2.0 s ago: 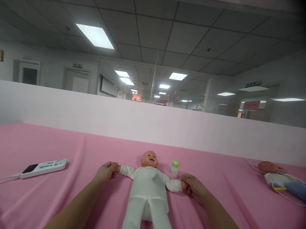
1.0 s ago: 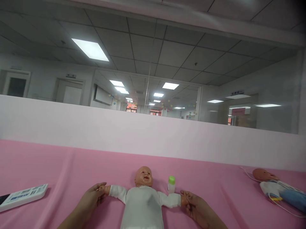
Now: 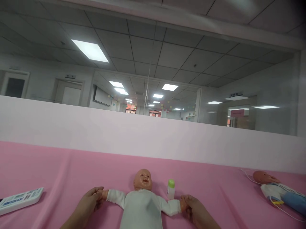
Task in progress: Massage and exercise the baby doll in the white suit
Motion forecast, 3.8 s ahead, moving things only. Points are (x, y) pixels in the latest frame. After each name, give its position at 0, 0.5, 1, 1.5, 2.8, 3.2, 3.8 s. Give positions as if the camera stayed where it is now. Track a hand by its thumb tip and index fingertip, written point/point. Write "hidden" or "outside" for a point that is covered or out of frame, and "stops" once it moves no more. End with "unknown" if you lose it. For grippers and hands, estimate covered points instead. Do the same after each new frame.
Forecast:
baby doll in white suit: (141, 225) (141, 228) (145, 227) outside (146, 228) outside (146, 225)

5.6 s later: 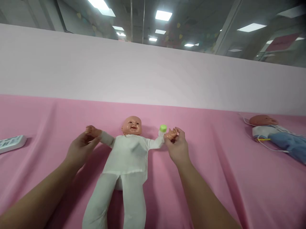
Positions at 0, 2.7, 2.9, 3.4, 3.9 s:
baby doll in white suit: (124, 169) (127, 169) (124, 172) (125, 171) (131, 164)
right hand: (166, 139)/(173, 130) (164, 139)/(171, 129) (143, 160)/(137, 155) (145, 151)/(145, 142) (171, 143)/(174, 138)

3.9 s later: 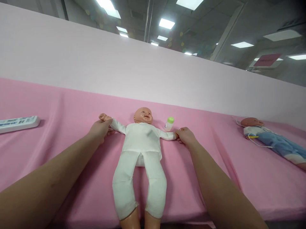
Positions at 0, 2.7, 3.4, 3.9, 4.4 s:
left hand: (113, 120)/(111, 122) (106, 124)/(94, 117) (113, 135)/(111, 121) outside/(123, 209) (85, 203)/(76, 180)
right hand: (177, 133)/(180, 130) (165, 137)/(165, 133) (164, 136)/(164, 135) (165, 134)/(165, 133) (162, 131)/(164, 124)

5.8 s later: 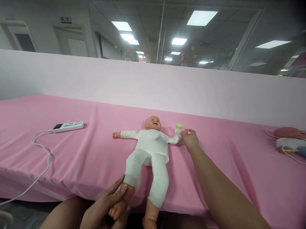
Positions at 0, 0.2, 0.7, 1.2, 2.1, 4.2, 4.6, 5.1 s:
right hand: (181, 132)/(188, 129) (171, 133)/(172, 126) (167, 138)/(166, 130) (183, 136)/(187, 133) (165, 136)/(164, 131) (180, 134)/(183, 134) (158, 145)/(157, 139) (168, 131)/(168, 128)

